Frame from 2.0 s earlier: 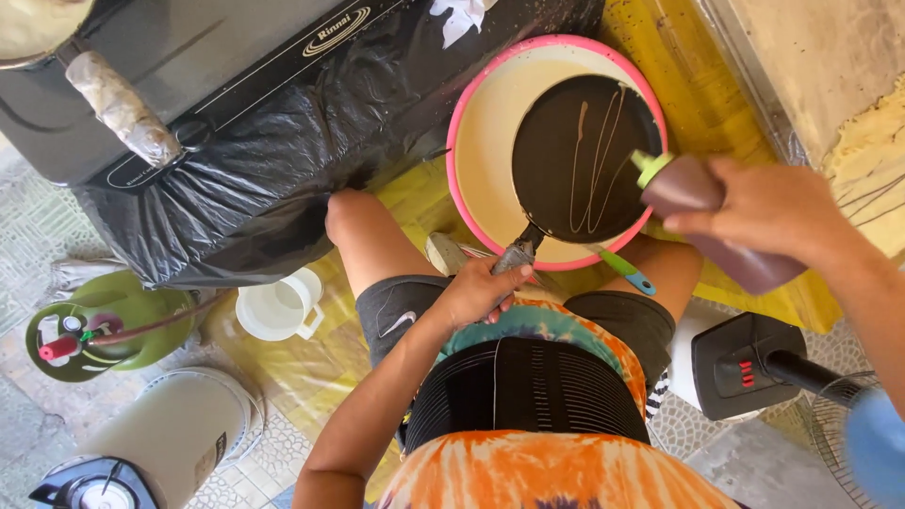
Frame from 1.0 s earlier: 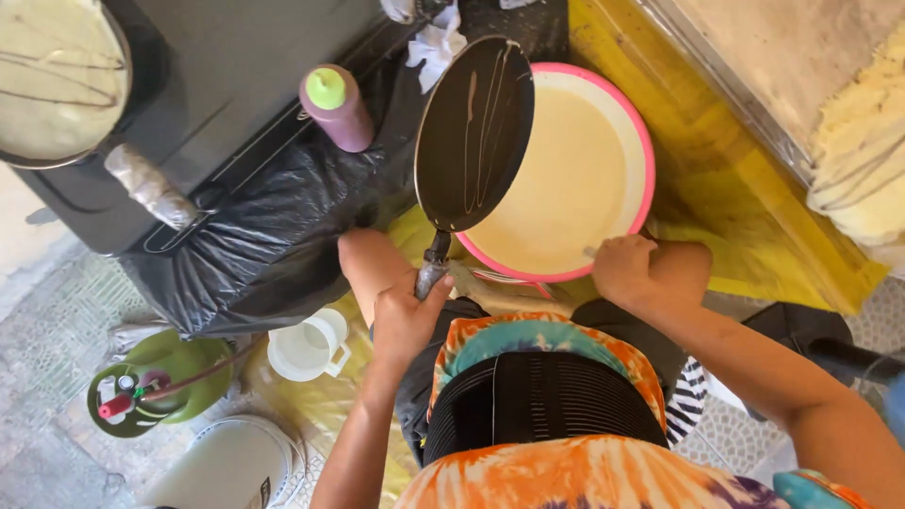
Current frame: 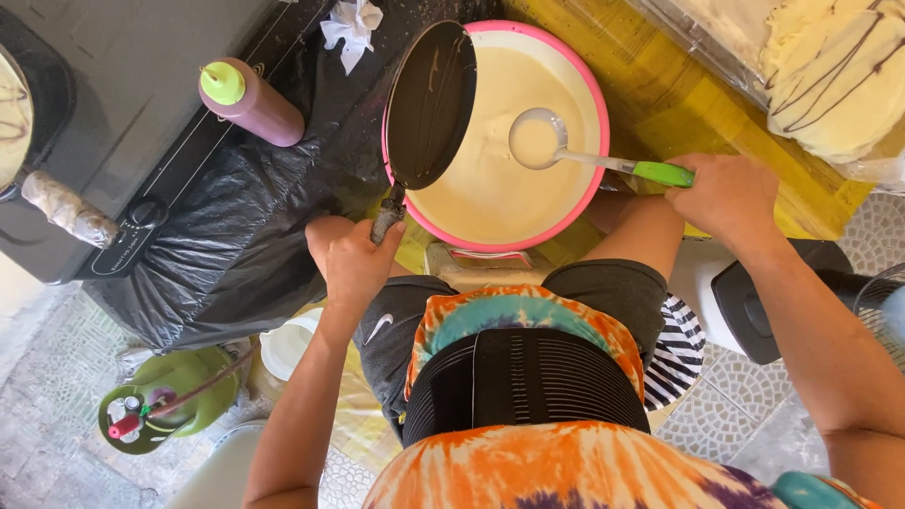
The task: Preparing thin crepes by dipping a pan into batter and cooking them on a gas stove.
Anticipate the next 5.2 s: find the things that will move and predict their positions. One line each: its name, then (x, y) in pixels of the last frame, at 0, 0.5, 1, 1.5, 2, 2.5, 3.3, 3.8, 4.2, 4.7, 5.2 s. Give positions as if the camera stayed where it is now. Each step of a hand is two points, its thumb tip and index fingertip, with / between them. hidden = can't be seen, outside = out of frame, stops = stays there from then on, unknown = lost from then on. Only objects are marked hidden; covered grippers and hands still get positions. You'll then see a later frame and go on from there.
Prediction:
black frying pan with wrapped handle: (431, 106) (448, 104) (420, 104) (441, 67) (523, 140) (523, 87) (481, 101) (499, 123) (499, 114) (461, 104) outside
black frying pan with wrapped handle: (14, 120) (14, 120) (14, 120) (14, 120) (14, 120) (14, 120) (14, 120) (14, 120) (14, 120) (14, 120) outside
ladle with green handle: (601, 161) (572, 139) (544, 75) (546, 126) (568, 125) (652, 96) (599, 160) (571, 203) (567, 218) hidden hidden
left hand: (397, 227)/(374, 246) (421, 196)/(425, 228) (386, 205)/(407, 233) (447, 199)/(463, 219) (476, 205)/(464, 240) (461, 229)/(458, 249) (415, 207)/(384, 222) (423, 208)/(393, 222) (428, 204)/(398, 215) (431, 233)/(424, 223) (278, 175)/(292, 179)
right hand: (680, 191)/(676, 171) (655, 178)/(654, 140) (637, 140)/(628, 92) (660, 190)/(648, 145) (632, 183)/(642, 151) (712, 185)/(732, 142) (642, 200)/(647, 180) (601, 222)/(592, 217) (588, 234)/(581, 218) (347, 255)/(334, 234) outside

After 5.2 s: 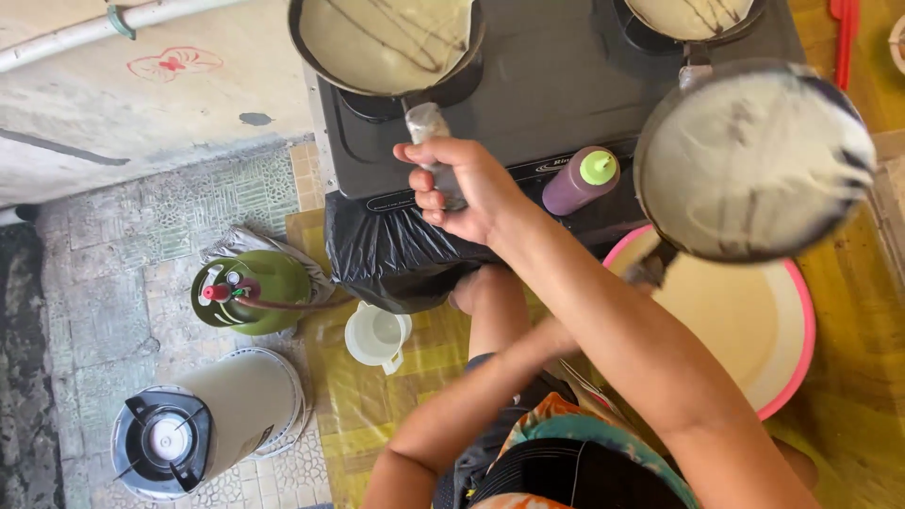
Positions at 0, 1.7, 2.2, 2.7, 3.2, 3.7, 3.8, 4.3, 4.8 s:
black frying pan with wrapped handle: (754, 163) hidden (386, 95) stops
black frying pan with wrapped handle: (385, 35) outside (656, 147) (432, 240) (652, 306) (692, 304) (667, 281) (354, 189) (650, 295)
chocolate squeeze bottle with green cap: (581, 180) (581, 180) (589, 195) (597, 210) (743, 372) (823, 441) (832, 379) (608, 211) (618, 220)
ladle with green handle: hidden (735, 458) (735, 458) (735, 458) (735, 458) (735, 458) (735, 458) (735, 458) (726, 415)
right hand: (423, 146)/(408, 150) outside (794, 384)/(717, 379) (566, 217)/(614, 185) (700, 380)/(721, 330) (760, 417)/(796, 382) (774, 368)/(813, 333) (559, 235)/(613, 186) (728, 421)/(730, 429)

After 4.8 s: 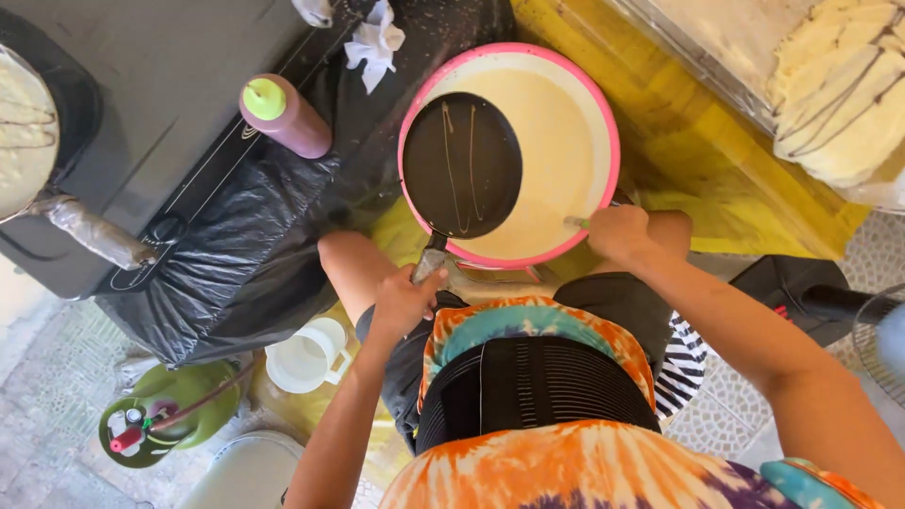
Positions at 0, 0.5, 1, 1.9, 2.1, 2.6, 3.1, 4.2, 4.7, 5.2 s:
black frying pan with wrapped handle: (461, 165) (458, 156) (488, 130) (490, 70) (539, 117) (564, 150) (562, 128) (506, 144) (512, 155) (516, 146)
ladle with green handle: (580, 223) (626, 169) (580, 159) (596, 151) (592, 141) (648, 135) (663, 150) (598, 212) (579, 238) (598, 250)
left hand: (444, 276)/(429, 302) (434, 251)/(418, 271) (448, 208)/(446, 232) (487, 214)/(490, 228) (488, 202)/(493, 233) (503, 261)/(493, 269) (504, 265)/(500, 267) (446, 238)/(414, 249) (444, 238)/(421, 246) (450, 236)/(429, 240)
right hand: (599, 225)/(605, 230) (691, 193)/(693, 189) (658, 206)/(653, 167) (700, 220)/(689, 178) (677, 214)/(674, 165) (705, 215)/(719, 172) (743, 243)/(753, 193) (646, 249)/(645, 229) (613, 261)/(600, 241) (597, 203)/(605, 187)

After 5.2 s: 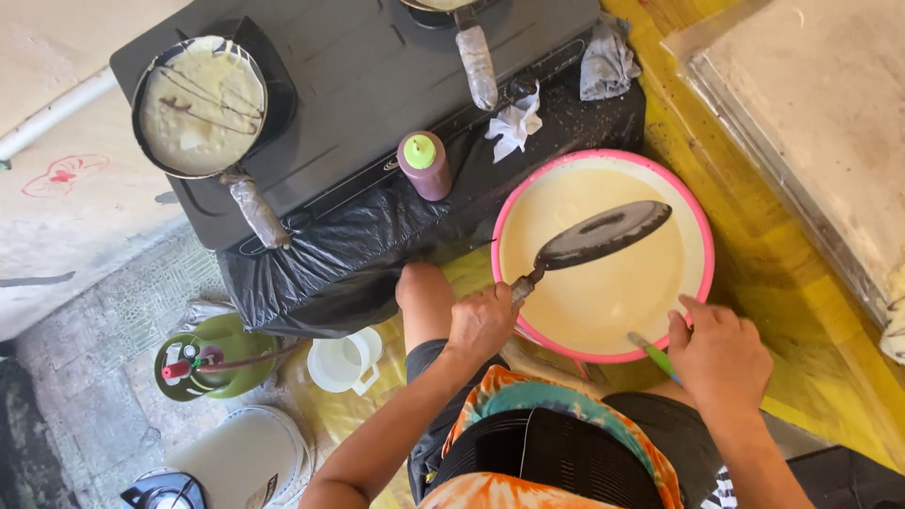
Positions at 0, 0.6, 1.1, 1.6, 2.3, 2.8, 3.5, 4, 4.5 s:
black frying pan with wrapped handle: (604, 235) (569, 249) outside outside outside outside outside hidden hidden
black frying pan with wrapped handle: (445, 9) outside outside outside outside outside (252, 245) (497, 238) (606, 270)
chocolate squeeze bottle with green cap: (424, 165) (424, 165) (424, 165) (424, 165) (424, 165) (424, 165) (413, 183) (611, 305) (711, 310)
left hand: (518, 298)/(498, 296) (521, 325)/(513, 330) (475, 66)/(485, 88) (448, 30)/(466, 45) (499, 229)/(526, 260) (782, 335)/(755, 278) (348, 410)/(347, 393) (469, 354)/(465, 371) (543, 368)/(539, 372)
right hand: (674, 317)/(686, 303) (469, 29)/(455, 64) (748, 62)/(686, 24) (904, 388)/(850, 343) outside outside/(811, 291) (395, 219)/(431, 156) (566, 317)/(595, 263) (663, 328)/(711, 295)

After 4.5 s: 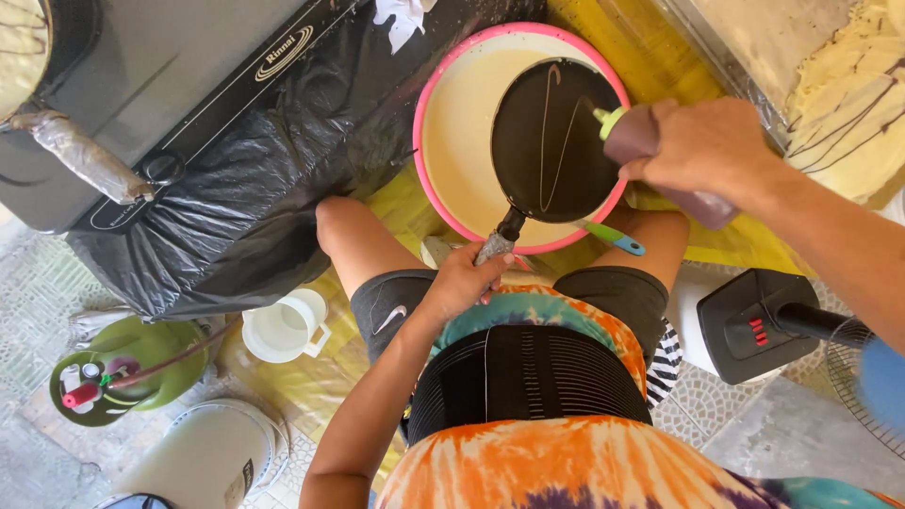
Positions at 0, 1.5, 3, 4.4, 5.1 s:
black frying pan with wrapped handle: (557, 140) (489, 106) (507, 48) (564, 103) (548, 110)
chocolate squeeze bottle with green cap: (665, 163) (312, 57) stops
ladle with green handle: (608, 236) (605, 186) (654, 91) (714, 112) (606, 200)
left hand: (508, 261)/(504, 268) (457, 222)/(438, 247) (482, 204)/(493, 212) (504, 214)/(480, 226) (467, 189)/(443, 197)
right hand: (620, 193)/(661, 150) (627, 193)/(628, 195) (733, 177)/(736, 123) (747, 194)/(757, 158) (640, 227)/(631, 209)

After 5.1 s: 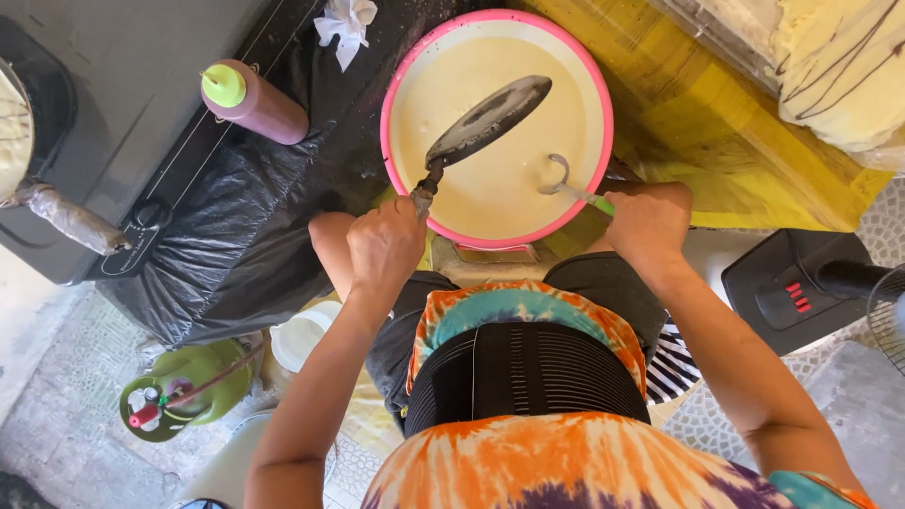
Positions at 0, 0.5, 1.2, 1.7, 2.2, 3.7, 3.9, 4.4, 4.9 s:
black frying pan with wrapped handle: (14, 130) (14, 130) (14, 130) outside outside outside outside (91, 163) (274, 194)
black frying pan with wrapped handle: (489, 120) (481, 124) (446, 111) (346, 145) outside hidden hidden hidden outside
chocolate squeeze bottle with green cap: (254, 102) (254, 102) (254, 102) (254, 102) (254, 102) (254, 102) (254, 102) (254, 102) (364, 76)
ladle with green handle: (580, 194) (573, 212) (592, 221) (607, 229) stops
left hand: (427, 210)/(404, 223) (428, 211)/(408, 224) (419, 220)/(415, 227) (295, 197)/(301, 203) (103, 192)/(143, 194) unknown
right hand: (621, 215)/(611, 198) (590, 230)/(586, 216) (280, 254)/(269, 225) (32, 211)/(78, 228) (186, 50)/(162, 68) outside (884, 31)/(865, 33) (395, 205)/(401, 200) (354, 108)/(361, 33)

